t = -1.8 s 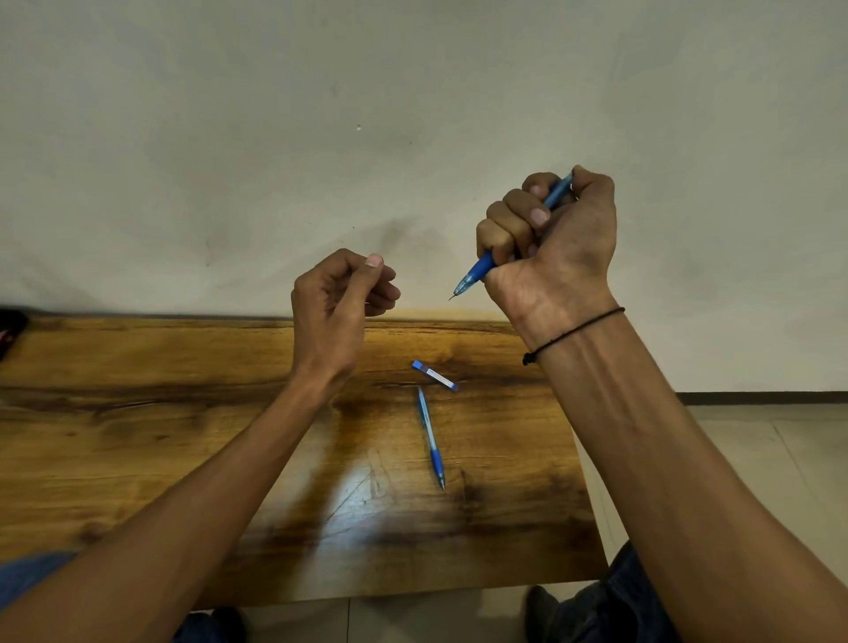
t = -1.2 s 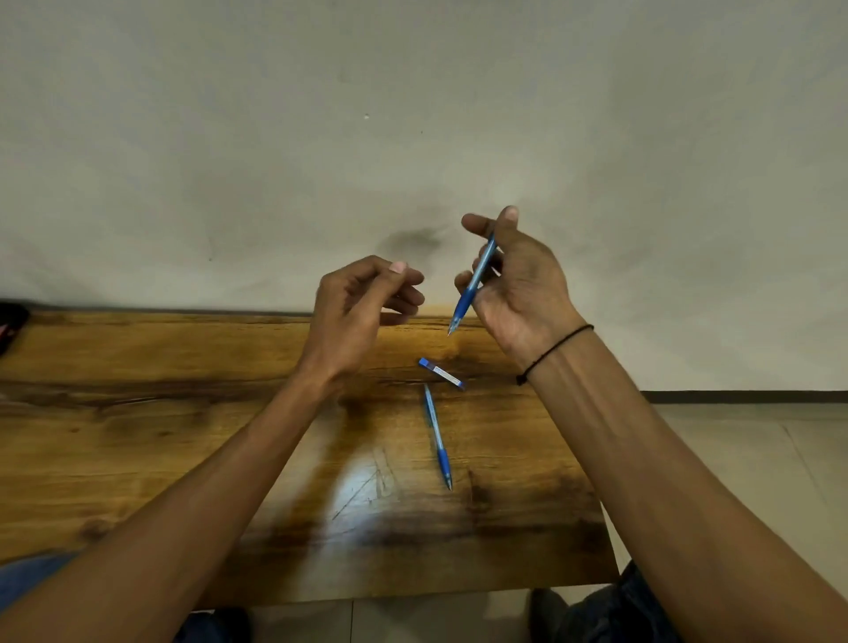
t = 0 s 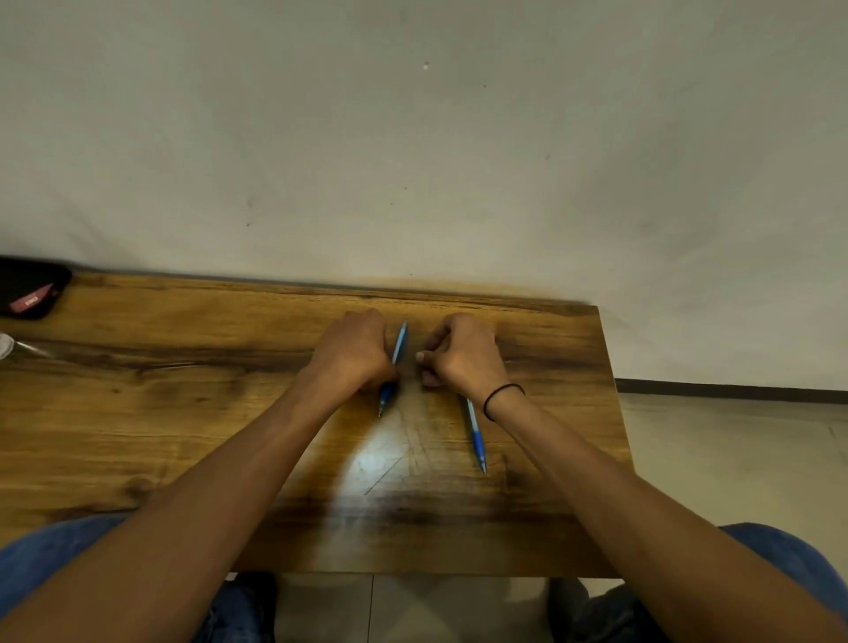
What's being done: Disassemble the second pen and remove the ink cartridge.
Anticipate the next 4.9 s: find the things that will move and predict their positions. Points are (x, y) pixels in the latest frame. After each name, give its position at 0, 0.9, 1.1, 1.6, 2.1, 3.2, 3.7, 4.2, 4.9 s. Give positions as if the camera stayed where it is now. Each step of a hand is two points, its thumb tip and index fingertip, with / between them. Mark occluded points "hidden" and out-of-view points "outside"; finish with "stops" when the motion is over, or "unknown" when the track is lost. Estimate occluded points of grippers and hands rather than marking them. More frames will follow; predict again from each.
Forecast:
blue mechanical pencil: (394, 367) (386, 393) stops
blue mechanical pencil: (473, 426) (451, 384) (438, 362) (437, 337) (440, 322) (433, 323) (430, 324) (432, 329) (434, 333)
left hand: (398, 374)/(385, 358) (445, 336)/(448, 339) (453, 346)/(462, 323) (446, 324)/(464, 291) (447, 315)/(468, 275) (438, 316)/(466, 279) (436, 316)/(460, 285) (441, 321)/(455, 305) (446, 326)/(470, 299)
right hand: (416, 357)/(429, 352) (436, 338)/(460, 353) (449, 326)/(459, 337) (460, 291)/(467, 306) (470, 285)/(469, 295) (495, 310)/(495, 308) (491, 338)/(495, 334) (488, 297)/(482, 298) (470, 297)/(470, 301)

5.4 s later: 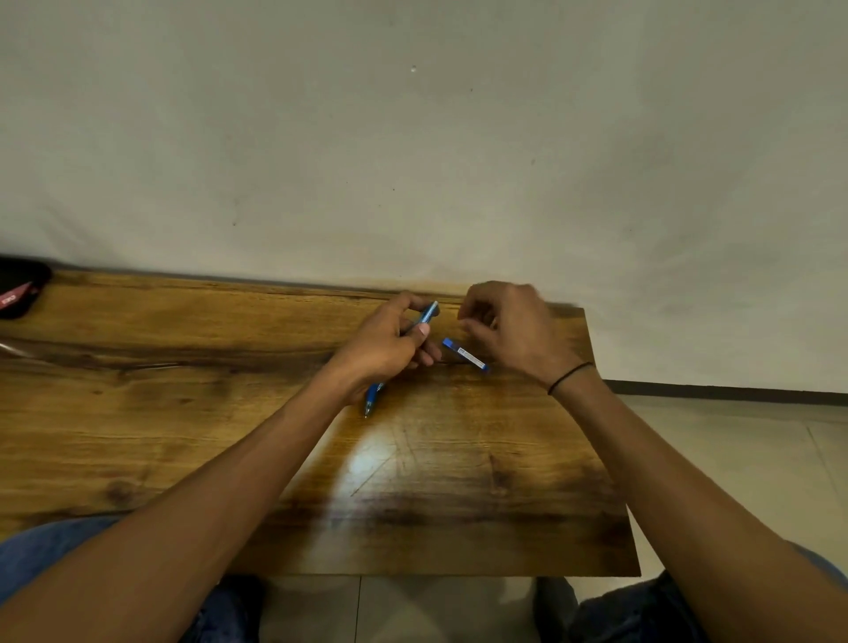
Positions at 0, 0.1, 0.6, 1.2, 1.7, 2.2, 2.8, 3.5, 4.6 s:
blue mechanical pencil: (413, 337) (408, 340) (398, 337) (416, 377) stops
translucent pencil lead case: (466, 355) (466, 355) (466, 355) (466, 355) (455, 354) (452, 326) (456, 329) (474, 314) (415, 298)
small blue lead case cap: (448, 343) (448, 343) (448, 343) (448, 343) (445, 348) (436, 312) (433, 311) hidden (454, 392)
left hand: (423, 325)/(433, 305) (421, 323)/(428, 308) (416, 313)/(413, 309) (429, 356)/(410, 335) (432, 352)/(414, 335) (438, 311)/(434, 317) (432, 307)/(430, 307) (461, 389)/(453, 380) (303, 253)/(408, 244)
right hand: (464, 321)/(466, 321) (452, 345)/(451, 343) (457, 351)/(455, 354) (458, 339)/(464, 337) (461, 350)/(467, 344) (439, 317)/(455, 319) (442, 325)/(457, 313) (463, 302)/(476, 307) (431, 306)/(416, 294)

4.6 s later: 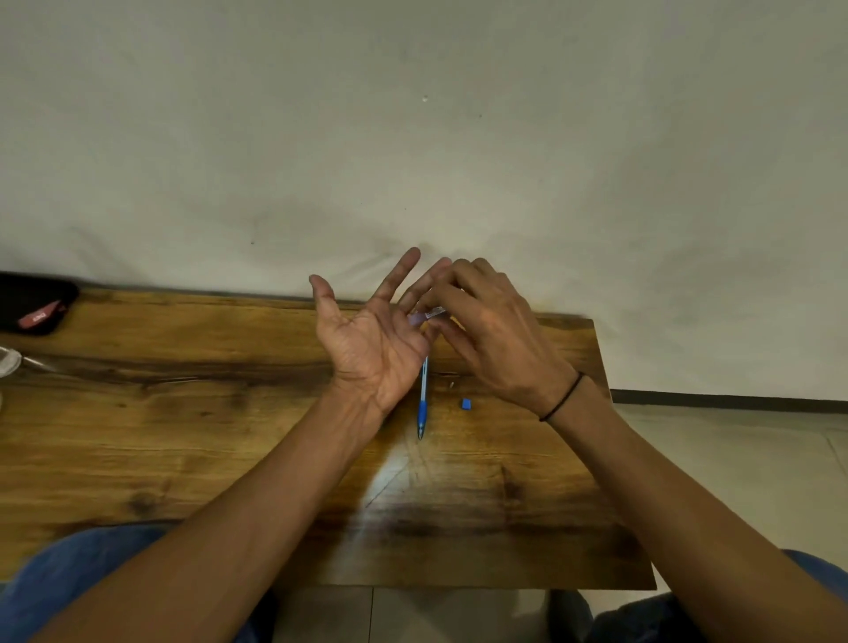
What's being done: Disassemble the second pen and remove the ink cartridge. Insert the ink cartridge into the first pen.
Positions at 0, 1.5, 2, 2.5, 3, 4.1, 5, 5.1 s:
translucent pencil lead case: (429, 316) (435, 321) (432, 323) (449, 306) (467, 288) (495, 276) (425, 318) (420, 319)
thin pencil lead: hidden hidden hidden hidden (441, 293) (456, 279) (428, 276) (422, 274)
left hand: (319, 271)/(419, 260) (326, 272)/(418, 268) (327, 271)/(422, 265) (343, 258)/(388, 261) (408, 288)/(421, 284) (430, 281)/(433, 282) (408, 287)/(410, 294) (403, 287)/(404, 296)
right hand: (442, 321)/(428, 309) (457, 324)/(419, 292) (456, 333)/(425, 315) (462, 306)/(444, 276) (484, 292)/(470, 278) (504, 279)/(494, 269) (419, 326)/(432, 321) (412, 328)/(428, 323)

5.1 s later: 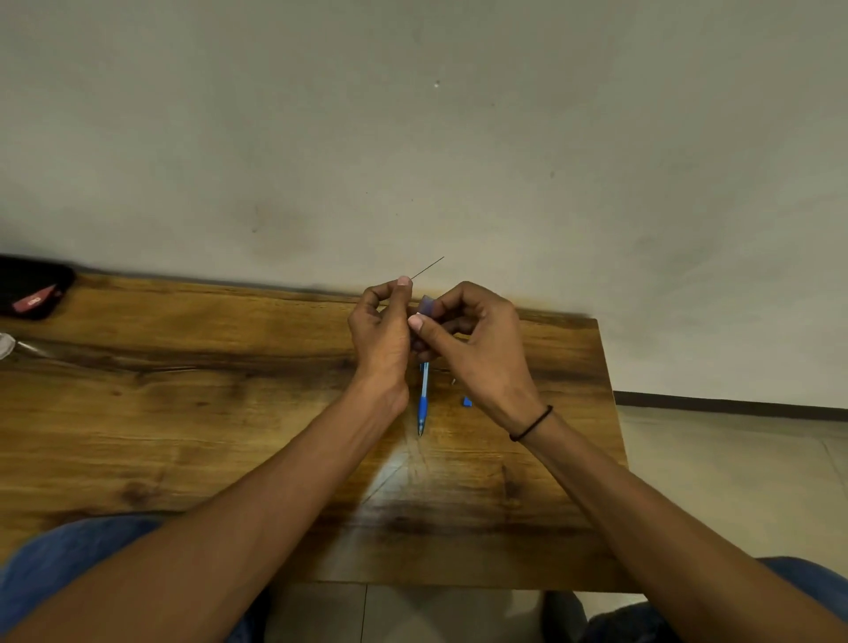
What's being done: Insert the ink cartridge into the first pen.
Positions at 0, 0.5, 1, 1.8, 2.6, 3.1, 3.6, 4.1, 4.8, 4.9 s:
translucent pencil lead case: (424, 313) (416, 315) (416, 318) (419, 322) (425, 324) (429, 330) (422, 327) (447, 311) hidden hidden
small blue lead case cap: (466, 402) (466, 402) (466, 402) hidden (439, 304) (440, 318) (432, 313) (455, 284) (461, 358) (459, 360)
right hand: (415, 322)/(432, 317) (413, 329)/(425, 324) (457, 331)/(458, 332) (462, 379)/(462, 372) (447, 312)/(453, 281) (444, 320)/(447, 290) (431, 325)/(441, 301) (456, 290)/(466, 279) (470, 360)/(463, 346) (470, 362)/(463, 345)

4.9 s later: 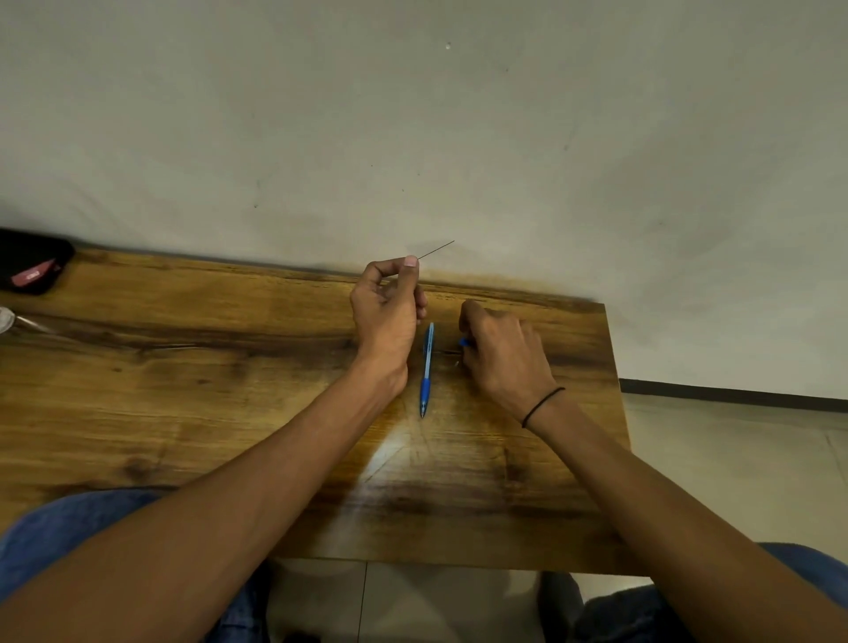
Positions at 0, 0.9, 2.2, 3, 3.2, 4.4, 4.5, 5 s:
blue mechanical pencil: (427, 370) (427, 370) (453, 336) (468, 317) (468, 317) (465, 311) (463, 309) (451, 298)
thin pencil lead: (435, 251) (450, 274) (478, 270) (484, 270) (482, 273) hidden hidden hidden
left hand: (412, 262)/(412, 264) (438, 277)/(440, 282) (460, 328)/(448, 330) (470, 311)/(466, 296) (470, 311)/(465, 297) (466, 304)/(463, 292) (465, 302)/(460, 291) (453, 292)/(447, 289)
right hand: (475, 345)/(468, 327) (461, 284)/(462, 280) (492, 264)/(494, 268) (497, 253)/(501, 258) (495, 255)/(499, 260) (495, 254)/(495, 259) (501, 258)/(498, 259) (464, 352)/(472, 348)

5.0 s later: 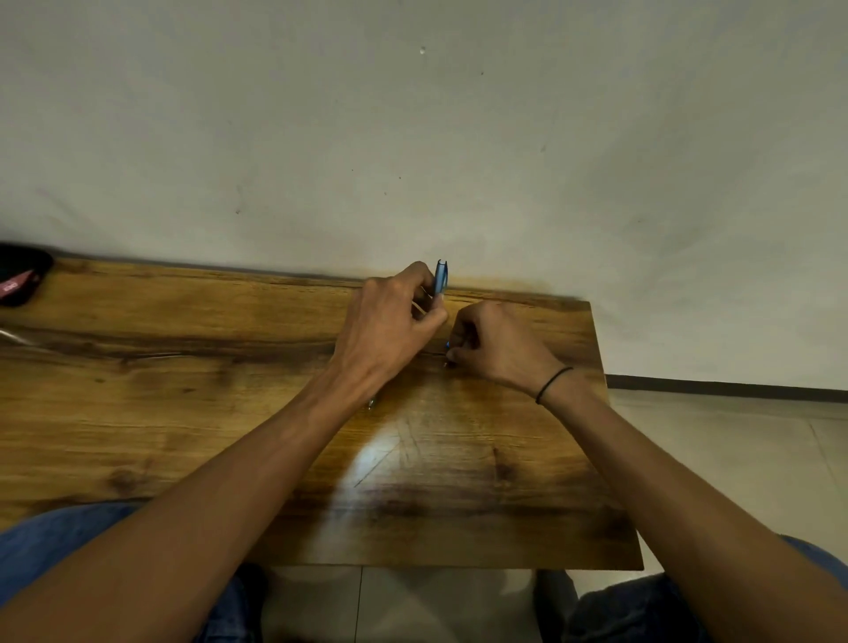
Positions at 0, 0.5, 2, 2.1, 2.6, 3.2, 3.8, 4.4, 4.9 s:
blue mechanical pencil: (436, 300) (439, 303) (438, 314) (438, 315) (440, 321) (440, 316) stops
tiny metal pencil end cap: hidden hidden (460, 280) (461, 281) (470, 296) (465, 289) (463, 275) (466, 276) (470, 278)
left hand: (439, 294)/(433, 290) (442, 298)/(436, 295) (443, 310)/(437, 296) (444, 309)/(438, 298) (442, 315)/(438, 305) (441, 309)/(436, 301) (445, 303)/(441, 292) stops
right hand: (452, 353)/(460, 349) (441, 366)/(453, 351) (472, 271)/(467, 278) (472, 272)/(469, 278) (479, 285)/(477, 293) (475, 285)/(471, 289) (501, 309)/(482, 293) (488, 304)/(481, 297) (480, 271)/(484, 242)

